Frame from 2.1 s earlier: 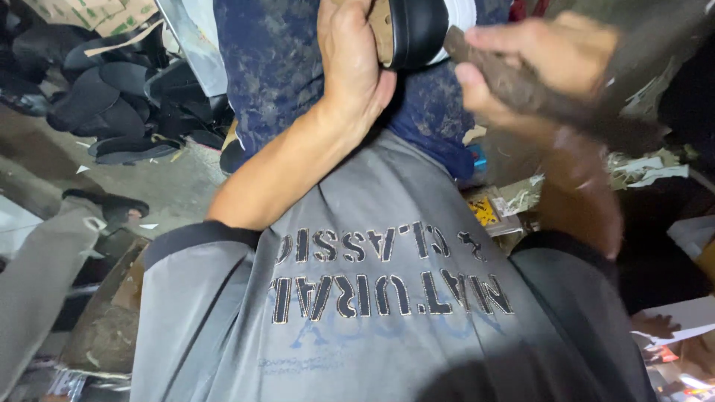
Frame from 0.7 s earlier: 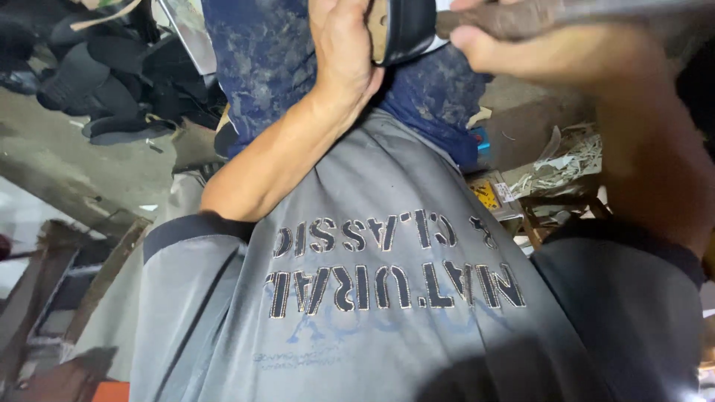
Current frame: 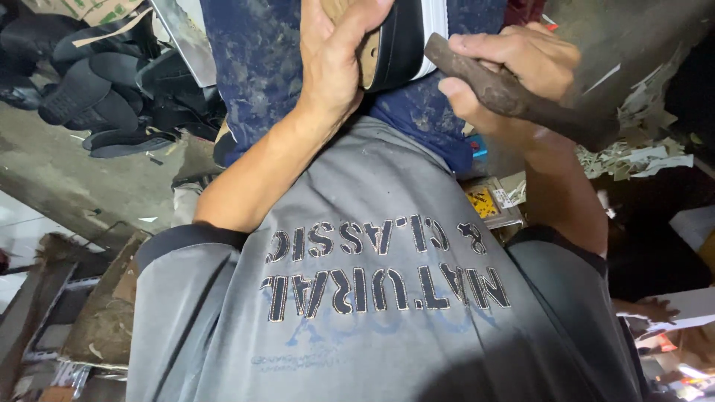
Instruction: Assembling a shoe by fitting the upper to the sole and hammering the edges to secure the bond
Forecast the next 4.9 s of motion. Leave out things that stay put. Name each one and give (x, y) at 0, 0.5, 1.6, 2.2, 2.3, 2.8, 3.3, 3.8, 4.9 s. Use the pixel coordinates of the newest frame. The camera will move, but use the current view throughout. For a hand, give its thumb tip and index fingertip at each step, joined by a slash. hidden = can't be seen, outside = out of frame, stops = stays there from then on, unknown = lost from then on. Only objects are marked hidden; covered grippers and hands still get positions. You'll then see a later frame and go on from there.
black shoe with white sole on a wooden last: (402, 39) (388, 37) (390, 44) (387, 32) (389, 38) (369, 51) (374, 52) (370, 47) (372, 46)
rusty cobbler's hammer: (512, 96) (524, 70) (540, 60) (500, 73) (517, 45) (483, 117) (461, 131) (480, 99) (476, 121)
left hand: (379, 3)/outside (373, 7)/outside (387, 23)/outside (386, 15)/outside (387, 9)/outside (365, 70)/outside (365, 70)/outside (365, 69)/outside (358, 64)/outside
right hand: (442, 81)/(456, 45) (451, 65)/(458, 23) (478, 62)/(478, 16) (432, 53)/(444, 33) (439, 35)/(445, 19) (421, 104)/(437, 70) (405, 106)/(425, 79) (416, 87)/(422, 61) (419, 100)/(441, 66)

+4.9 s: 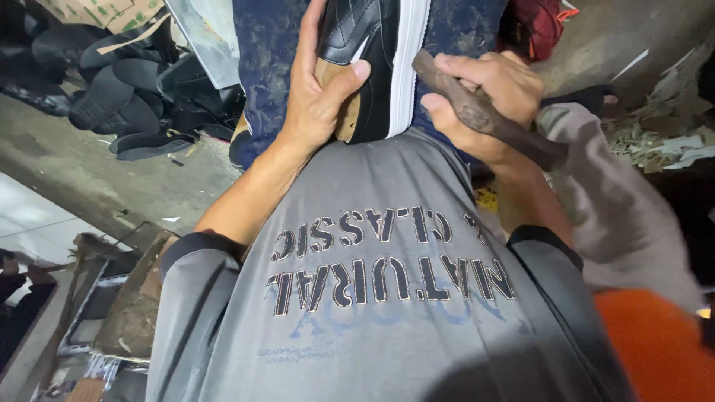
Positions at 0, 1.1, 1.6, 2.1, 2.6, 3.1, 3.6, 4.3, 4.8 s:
black shoe with white sole on a wooden last: (375, 45) (376, 44) (375, 50) (372, 47) (378, 44) (377, 37) (381, 36) (381, 17) (369, 61)
rusty cobbler's hammer: (480, 114) (472, 110) (494, 83) (473, 97) (504, 61) (489, 74) (513, 35) (509, 33) (469, 122)
left hand: (363, 62)/outside (375, 66)/outside (377, 73)/(329, 2) (374, 70)/outside (384, 70)/outside (382, 67)/outside (380, 67)/outside (378, 62)/outside (336, 108)/outside
right hand: (422, 96)/(444, 61) (413, 87)/(439, 57) (427, 82)/(435, 50) (413, 76)/(435, 44) (429, 63)/(435, 27) (422, 56)/(441, 22) (432, 36)/(436, 8) (444, 26)/outside (432, 136)/(419, 139)

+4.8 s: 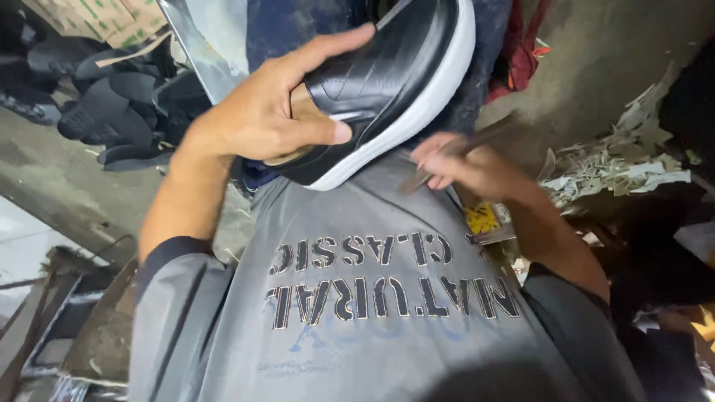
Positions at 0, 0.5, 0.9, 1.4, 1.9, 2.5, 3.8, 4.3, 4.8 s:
black shoe with white sole on a wooden last: (380, 95) (376, 76) (372, 90) (364, 91) (364, 91) (385, 87) (367, 83) (368, 80) (369, 88)
rusty cobbler's hammer: (460, 147) (439, 136) (429, 144) (429, 144) (429, 144) (429, 144) (485, 115) (480, 106) (490, 74)
left hand: (349, 135)/(367, 33) (379, 119)/(375, 32) (395, 112)/(383, 50) (393, 103)/(392, 51) (390, 111)/(385, 57) (407, 133)/(389, 59) (369, 18)/(360, 24) (378, 18)/(371, 24) (381, 23)/(360, 34)
right hand: (427, 159)/(415, 161) (430, 144)/(468, 146) (423, 116)/(451, 50) (426, 107)/(438, 79) (405, 106)/(394, 26) (419, 122)/(434, 18) (433, 92)/(448, 65) (424, 86)/(437, 64) (426, 73)/(417, 62)

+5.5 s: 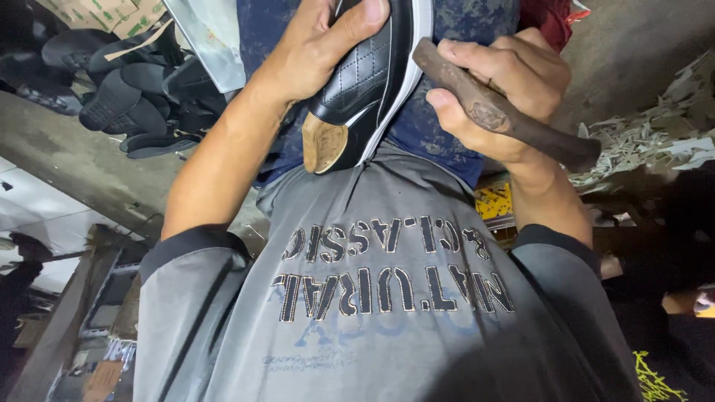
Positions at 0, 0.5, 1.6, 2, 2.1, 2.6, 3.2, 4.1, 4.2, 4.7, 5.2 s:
black shoe with white sole on a wooden last: (369, 78) (369, 80) (374, 71) (376, 60) (377, 58) (375, 59) (373, 53) (373, 50) (372, 49) (377, 54) (378, 47)
rusty cobbler's hammer: (494, 112) (512, 64) (525, 42) (557, 39) (554, 48) (550, 20) (558, 7) outside outside outside outside
left hand: (377, 5)/outside (388, 11)/(387, 5) (395, 20)/outside (395, 17)/outside (396, 17)/outside (400, 21)/outside (402, 20)/outside (398, 19)/outside (398, 19)/outside (406, 25)/outside unknown
right hand: (430, 94)/(449, 47) (435, 63)/(437, 39) (440, 57)/(435, 58) (466, 57)/(481, 2) (461, 64)/(479, 10) (453, 43)/(466, 6) (467, 40)/outside (468, 30)/outside (466, 30)/outside (482, 24)/(465, 7) outside

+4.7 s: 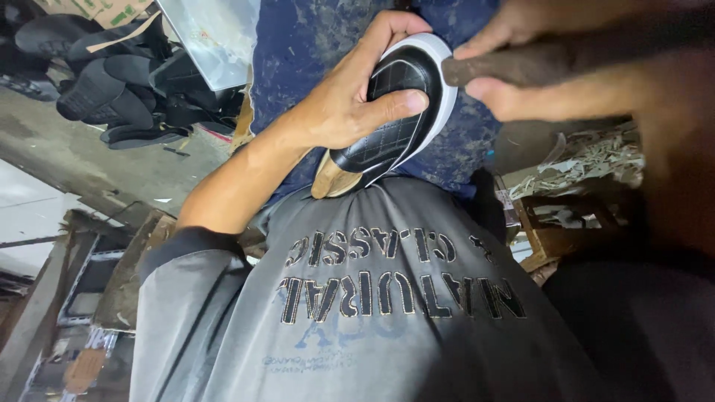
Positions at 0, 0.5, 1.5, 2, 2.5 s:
black shoe with white sole on a wooden last: (391, 117) (392, 109) (392, 92) (405, 87) (416, 90)
rusty cobbler's hammer: (553, 61) (616, 41) (578, 157) (573, 203) (576, 126)
right hand: (486, 88)/(470, 66) (619, 63)/(656, 49) (495, 135)/(493, 111) (501, 176)/(520, 141) (498, 130)/(489, 127)

